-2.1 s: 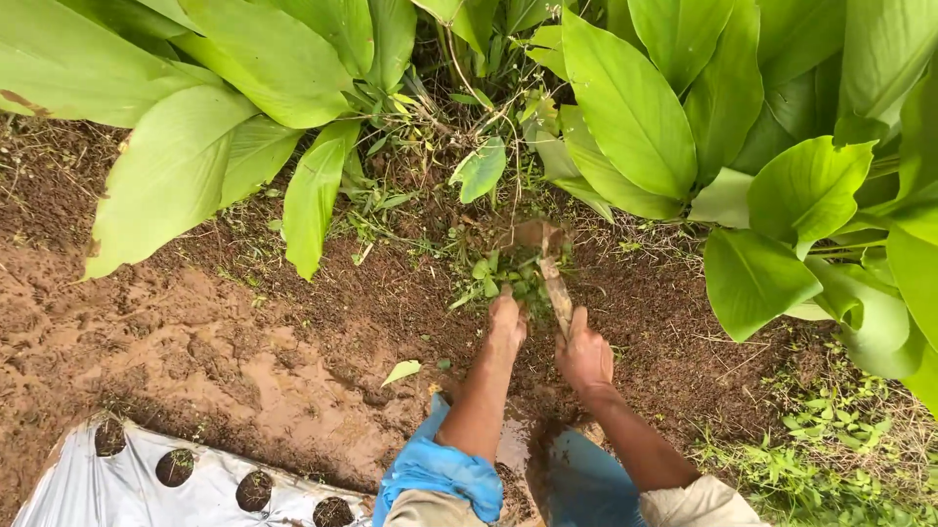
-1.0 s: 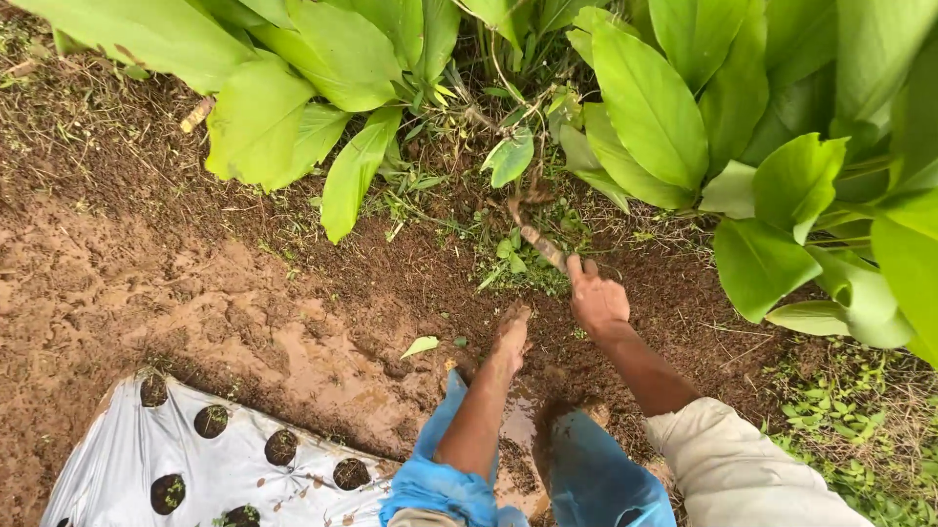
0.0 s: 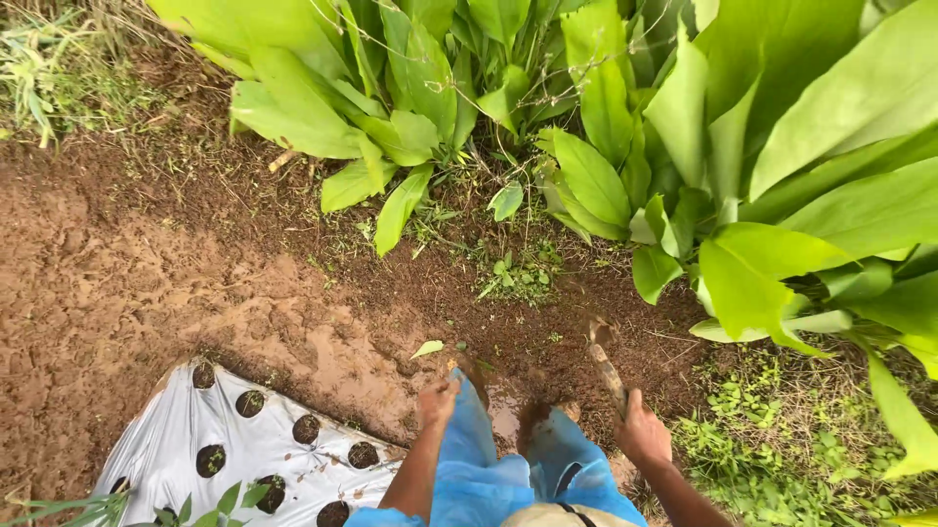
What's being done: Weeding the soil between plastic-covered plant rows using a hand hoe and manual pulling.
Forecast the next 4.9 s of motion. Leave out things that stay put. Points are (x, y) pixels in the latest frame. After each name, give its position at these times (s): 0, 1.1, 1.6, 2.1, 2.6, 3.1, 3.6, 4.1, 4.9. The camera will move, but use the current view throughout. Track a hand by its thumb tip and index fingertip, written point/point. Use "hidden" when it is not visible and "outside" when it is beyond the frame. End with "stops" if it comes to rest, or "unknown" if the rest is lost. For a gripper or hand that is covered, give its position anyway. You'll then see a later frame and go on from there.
hand hoe with wooden handle: (599, 357) (670, 441) (604, 425) (552, 407) (521, 395) (497, 381) (480, 374) (455, 396) (459, 493)
left hand: (459, 381)/(457, 387) outside outside outside outside outside outside outside outside
right hand: (617, 413)/(628, 405) (677, 487)/(695, 461) (611, 464)/(633, 434) (555, 444)/(578, 413) (533, 424)/(549, 395) (516, 405)/(526, 371) (503, 393)/(488, 364) (481, 409)/(461, 377) (487, 503)/(465, 471)

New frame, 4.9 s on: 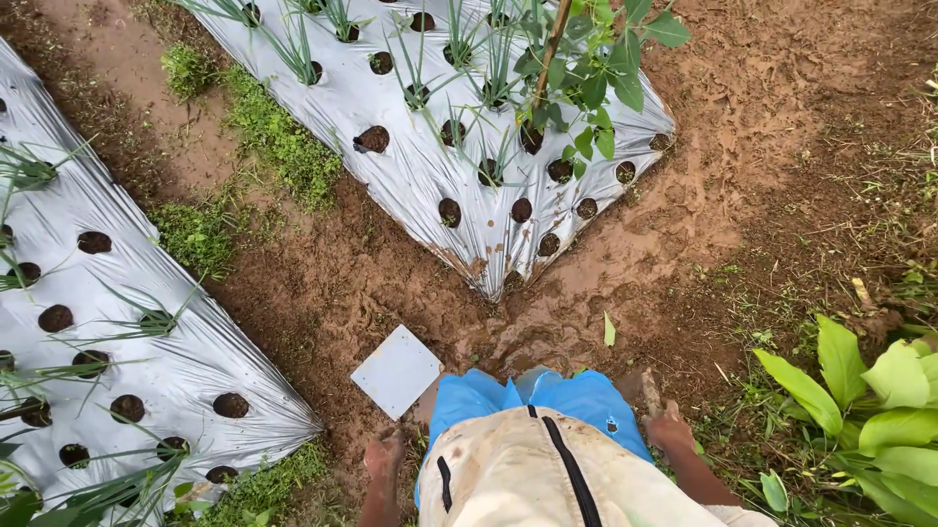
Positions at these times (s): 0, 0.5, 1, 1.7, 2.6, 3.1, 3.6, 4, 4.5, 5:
hand hoe with wooden handle: (651, 394) (605, 387) (572, 342) (586, 297) (545, 270) (462, 215) (413, 192) (412, 190) (355, 155) (295, 112)
left hand: (400, 428)/(391, 434) (369, 460)/(362, 461) (378, 489)/(373, 495) (386, 442)/(383, 444) (367, 417)/(368, 424) (283, 371)/(286, 378) (255, 366)/(261, 376) (271, 374)/(267, 382) (202, 318)/(208, 329) (174, 289)/(183, 300)
right hand: (645, 416)/(663, 405) (603, 411)/(618, 391) (574, 368)/(589, 347) (589, 318)/(595, 317) (551, 285)/(558, 290) (462, 232)/(474, 215) (414, 207)/(425, 192) (413, 204)/(425, 188) (354, 164)/(367, 153) (297, 122)/(307, 112)

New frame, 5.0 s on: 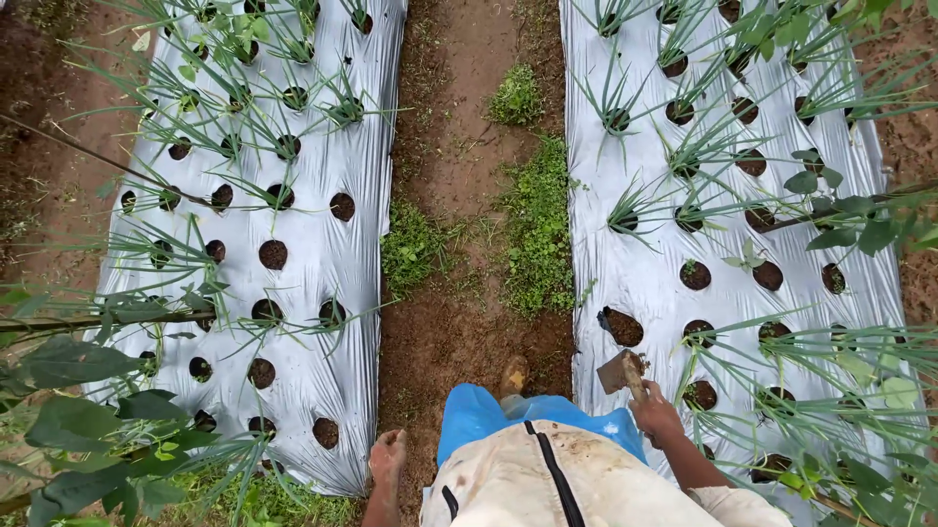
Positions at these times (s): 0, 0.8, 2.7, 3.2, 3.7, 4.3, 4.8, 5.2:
hand hoe with wooden handle: (633, 378) (580, 341) (484, 246) (499, 252) (531, 268) (582, 315) (572, 319) (569, 317)
left hand: (403, 429)/(398, 431) (385, 368)/(380, 377) unknown
right hand: (632, 400)/(642, 383) (572, 367)/(590, 369) (489, 270)/(498, 261) (506, 278)/(514, 268) (528, 296)/(538, 291) (558, 335)/(566, 338) (550, 339)/(557, 343) (547, 334)/(557, 339)

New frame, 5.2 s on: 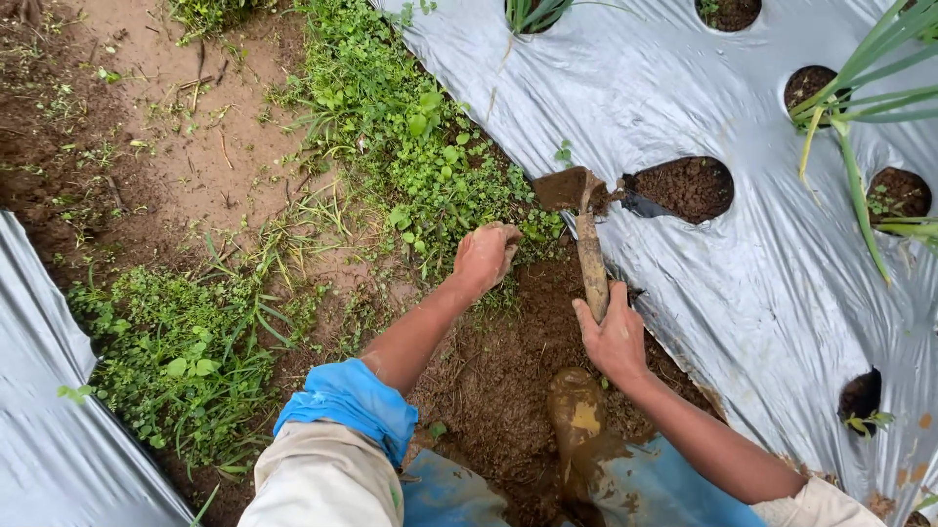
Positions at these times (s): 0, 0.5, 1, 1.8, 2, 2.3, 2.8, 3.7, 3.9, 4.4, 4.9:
hand hoe with wooden handle: (588, 239) (589, 238) (590, 248) (596, 246) (592, 256) (583, 269) (596, 248) (572, 235) (563, 239) (562, 244) (578, 246)
left hand: (512, 252)/(520, 248) (526, 254)/(529, 227) (519, 260)/(523, 237) (519, 273)/(524, 246) (517, 272)/(524, 245) (520, 266)/(520, 238) (514, 263)/(512, 239) (520, 263)/(531, 246) (512, 257)/(519, 247) (509, 265)/(513, 247) (508, 276)/(513, 257)
right hand: (575, 305)/(598, 299) (577, 304)/(597, 298) (580, 318)/(594, 318) (583, 313)/(596, 316) (583, 326)/(595, 329) (575, 339)/(589, 341) (579, 316)/(591, 318) (567, 302)/(582, 301) (564, 306)/(580, 304) (559, 312)/(571, 310) (567, 314)/(584, 311)

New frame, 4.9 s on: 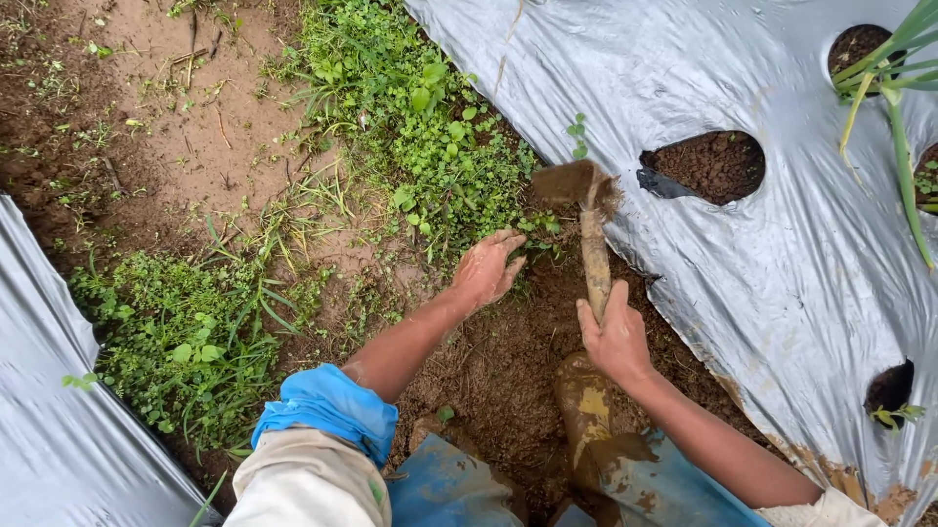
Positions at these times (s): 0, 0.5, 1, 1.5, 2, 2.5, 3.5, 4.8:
hand hoe with wooden handle: (592, 233) (594, 228) (592, 244) (564, 278) (569, 259) (565, 228) (566, 272) (563, 240)
left hand: (517, 263)/(522, 243) (519, 268)/(524, 247) (516, 268)/(521, 253) (503, 275)/(504, 258) (498, 265)/(497, 251) (498, 275)/(499, 263) (490, 269)/(491, 254) (485, 274)/(486, 257)
right hand: (578, 305)/(596, 302) (583, 302)/(594, 299) (580, 315)/(591, 315) (570, 350)/(575, 353) (569, 329)/(579, 325) (569, 298)/(574, 304) (570, 343)/(581, 341) (563, 314)/(568, 313)

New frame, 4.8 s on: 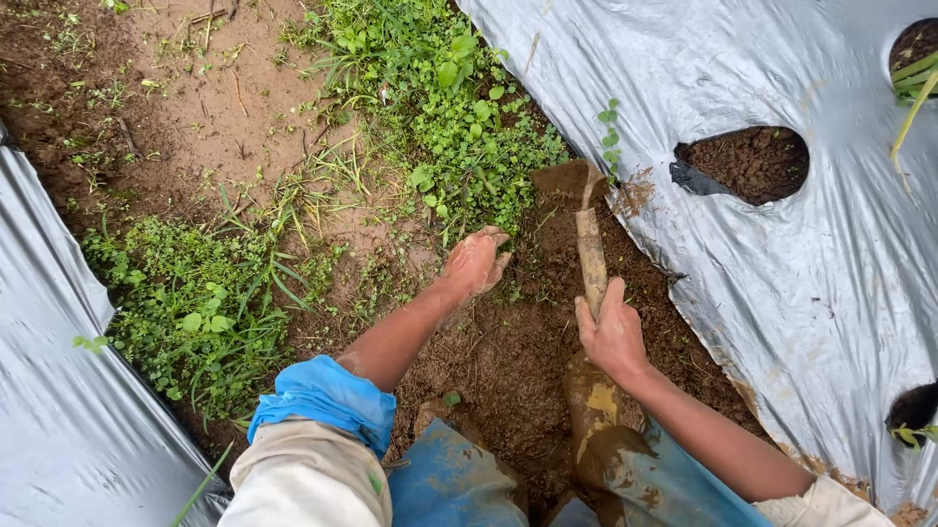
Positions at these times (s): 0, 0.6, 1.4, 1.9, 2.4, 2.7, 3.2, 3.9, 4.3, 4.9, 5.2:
hand hoe with wooden handle: (588, 230) (570, 224) (561, 257) (579, 256) (575, 275) (567, 275) (607, 155) (589, 167) (597, 177) (582, 202) (601, 189)
left hand: (502, 261)/(504, 243) (506, 266)/(506, 246) (503, 277)/(505, 258) (495, 276)/(496, 258) (489, 266)/(491, 251) (488, 261)/(488, 246) (505, 215)/(506, 202) (522, 184)/(515, 164) (513, 187)/(504, 167) (504, 205)/(499, 190) (496, 222)/(494, 210)
right hand: (582, 307)/(588, 306) (574, 297)/(579, 298) (571, 319)/(582, 322) (577, 328)/(589, 325) (580, 340)/(596, 331) (576, 343)/(583, 340) (600, 235)/(616, 225) (582, 248)/(596, 244) (585, 255)/(598, 252) (578, 273)/(591, 269) (580, 270)/(592, 265)

